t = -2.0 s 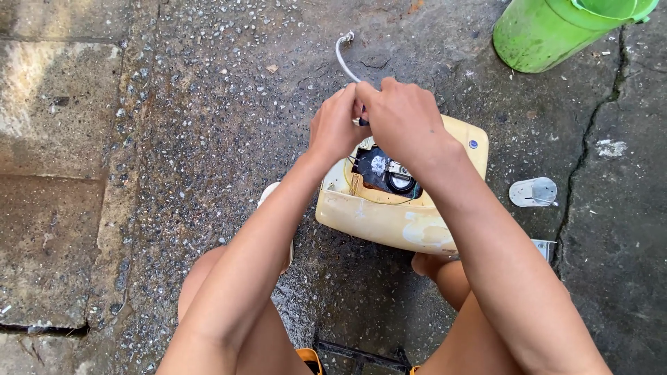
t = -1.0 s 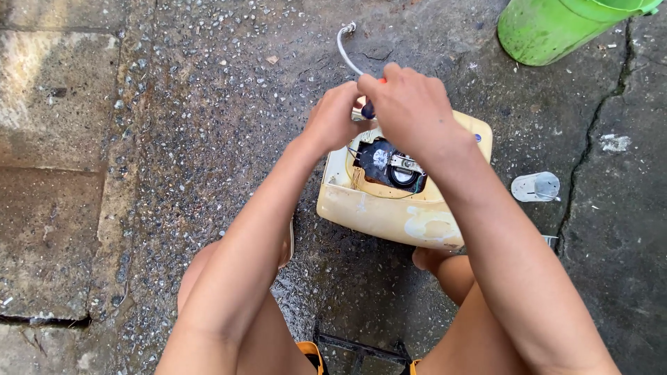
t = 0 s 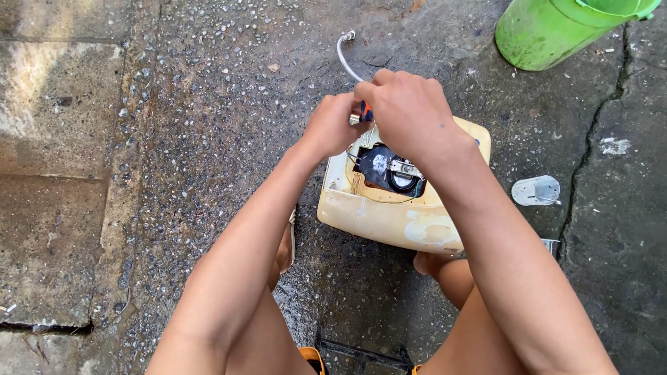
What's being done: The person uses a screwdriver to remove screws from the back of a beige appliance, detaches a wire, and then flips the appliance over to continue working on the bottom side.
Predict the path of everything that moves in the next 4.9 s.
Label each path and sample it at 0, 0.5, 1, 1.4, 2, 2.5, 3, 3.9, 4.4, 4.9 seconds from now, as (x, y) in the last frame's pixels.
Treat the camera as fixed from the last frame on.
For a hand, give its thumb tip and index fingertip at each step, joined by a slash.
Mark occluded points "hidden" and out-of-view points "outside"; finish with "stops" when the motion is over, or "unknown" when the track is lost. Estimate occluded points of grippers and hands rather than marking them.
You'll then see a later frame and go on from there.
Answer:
orange and blue screwdriver: (366, 111) (371, 108) (368, 106) (371, 105) (371, 114) (372, 107) (373, 108) (365, 114) (369, 107) (353, 94)
left hand: (365, 128)/(362, 110) (364, 127)/(363, 110) (366, 125)/(359, 111) (371, 127)/(365, 108) (366, 129)/(364, 115) (367, 128)/(358, 114) (370, 128)/(361, 114) (367, 128)/(358, 122) (370, 124)/(366, 114) (363, 104)/(354, 104)
right hand: (381, 104)/(374, 99) (383, 106)/(387, 95) (363, 110)/(395, 97) (376, 112)/(393, 101) (378, 125)/(378, 97) (365, 111)/(389, 91) (378, 113)/(386, 97) (386, 114)/(374, 97) (384, 127)/(382, 74) (398, 125)/(400, 86)

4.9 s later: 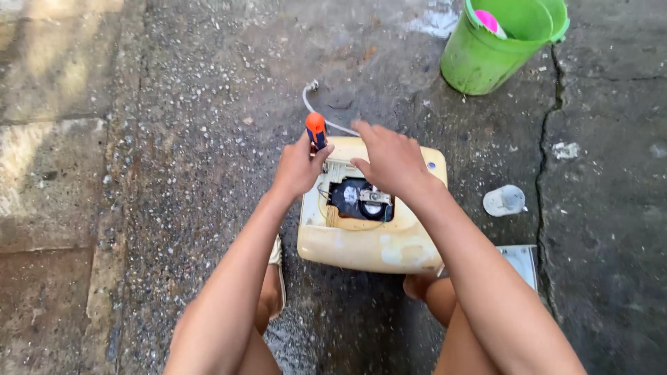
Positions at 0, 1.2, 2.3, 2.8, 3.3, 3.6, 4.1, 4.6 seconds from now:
orange and blue screwdriver: (317, 135) (334, 158) (352, 179) (326, 162) (286, 150) (266, 149) (311, 173) (332, 179)
white power cable with colored wires: hidden hidden hidden hidden hidden hidden (273, 227) (283, 213)
left hand: (327, 143)/(320, 144) (357, 162)/(356, 157) (369, 187)/(375, 188) (344, 180)/(331, 162) (304, 162)/(297, 148) (285, 165)/(280, 155) (312, 186)/(310, 193) (328, 187)/(318, 186)
right hand: (359, 157)/(356, 124) (421, 216)/(417, 199) (512, 270)/(506, 265) (548, 228)/(542, 221) (448, 190)/(442, 180) (415, 187)/(408, 176) (402, 197)/(397, 179) (363, 171)/(367, 141)

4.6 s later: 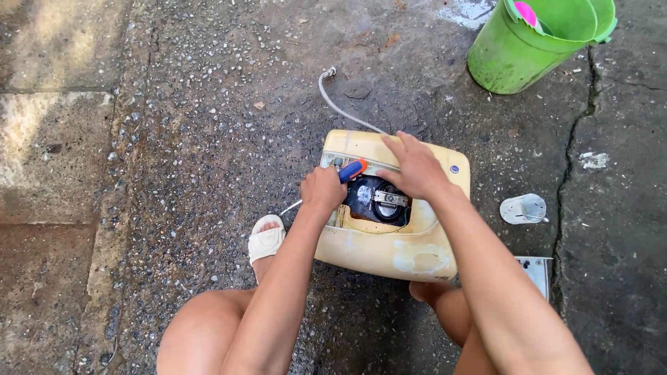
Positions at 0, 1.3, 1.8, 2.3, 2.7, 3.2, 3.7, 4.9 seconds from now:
orange and blue screwdriver: (346, 175) (319, 253) (229, 352) outside outside (286, 238) (328, 196) (313, 202)
white power cable with colored wires: (292, 207) (333, 221) (278, 286) outside (302, 262) (488, 186) (529, 94) outside
left hand: (341, 184)/(331, 182) (326, 266)/(325, 271) unknown
right hand: (381, 169)/(386, 138) (386, 165)/(385, 137) (390, 168)/(392, 139) (303, 221)/(301, 211) (412, 195)/(405, 187) (532, 199)/(522, 187) (551, 165)/(539, 154) outside

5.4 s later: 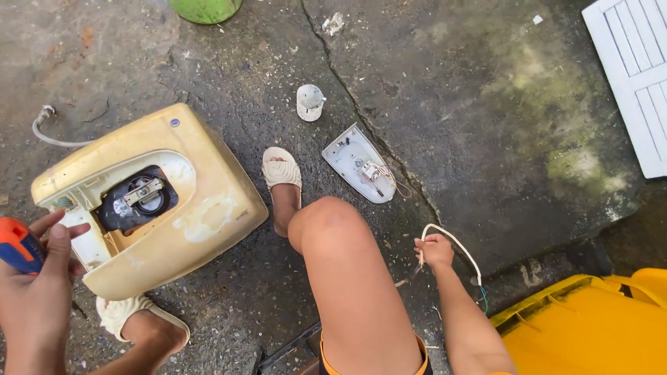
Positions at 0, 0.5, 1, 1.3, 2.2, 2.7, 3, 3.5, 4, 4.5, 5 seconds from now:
orange and blue screwdriver: (23, 253) outside (130, 222) (160, 217) (203, 169) (215, 150) (222, 144) (232, 136) (265, 124) (254, 163) (283, 178)
beige water heater with hose: (151, 200) (151, 200) (151, 200) (151, 200) (151, 200) (177, 195) (180, 194) (183, 195) (207, 221) (214, 230) (223, 235)
white power cable with colored wires: (450, 237) (465, 242) hidden hidden hidden hidden hidden hidden hidden hidden hidden
left hand: (58, 230)/(58, 214) outside/(29, 233) (149, 238)/(148, 223) (171, 230)/(168, 219) (152, 240)/(156, 225) (212, 242)/(178, 200) (221, 246)/(188, 206) (227, 244)/(196, 212) (256, 272)/(227, 250) (259, 289)/(252, 262) (268, 301)/(255, 271)
right hand: (418, 241)/(424, 241) (410, 207)/(409, 197) (179, 183)/(166, 141) (144, 237)/(139, 211) (191, 165)/(198, 153) (205, 141)/(214, 133) (212, 133)/(220, 128) (221, 125)/(230, 122) (243, 136)/(255, 139) (233, 178)/(249, 168) (265, 191)/(282, 195)

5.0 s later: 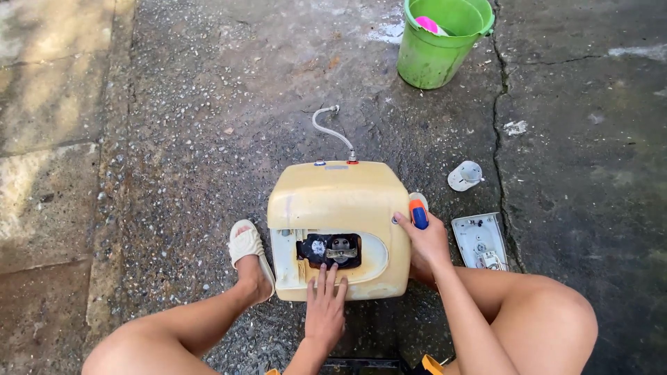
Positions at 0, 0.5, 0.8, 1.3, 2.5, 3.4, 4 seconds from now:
orange and blue screwdriver: (419, 216) (425, 232) (428, 243) (423, 257) (407, 230) (393, 223) (461, 260)
beige water heater with hose: (339, 231) (344, 246) (346, 248) (336, 258) (333, 193) (332, 177) (339, 182)
left hand: (336, 307)/(342, 275) (337, 343)/(345, 318) (279, 254)/(276, 241) (355, 168)/(353, 174) (332, 137)/(347, 151) (369, 194)/(373, 201) (389, 230)/(386, 232)
right hand: (399, 217)/(408, 228) (407, 232)/(419, 253) (409, 239)/(418, 258) (405, 250)/(413, 250) (382, 226)/(403, 206) (374, 229)/(401, 208) (454, 241)/(455, 231)

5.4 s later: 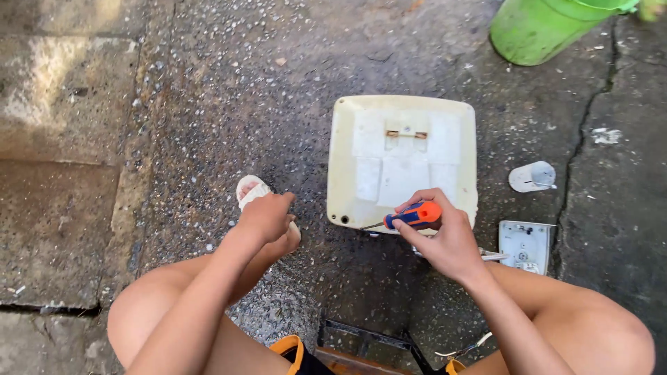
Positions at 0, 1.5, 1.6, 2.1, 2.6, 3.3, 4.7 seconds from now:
left hand: (289, 224)/(294, 207) (335, 243)/(338, 226) (335, 240)/(337, 225) (331, 223)/(332, 222) (329, 224)/(334, 223) (336, 220)/(333, 211) (338, 223)/(335, 223)
right hand: (403, 224)/(414, 202) (325, 216)/(350, 218) (328, 216)/(344, 219) (325, 224)/(330, 217) (325, 216)/(333, 215) (327, 220)/(326, 219) (338, 216)/(344, 207)

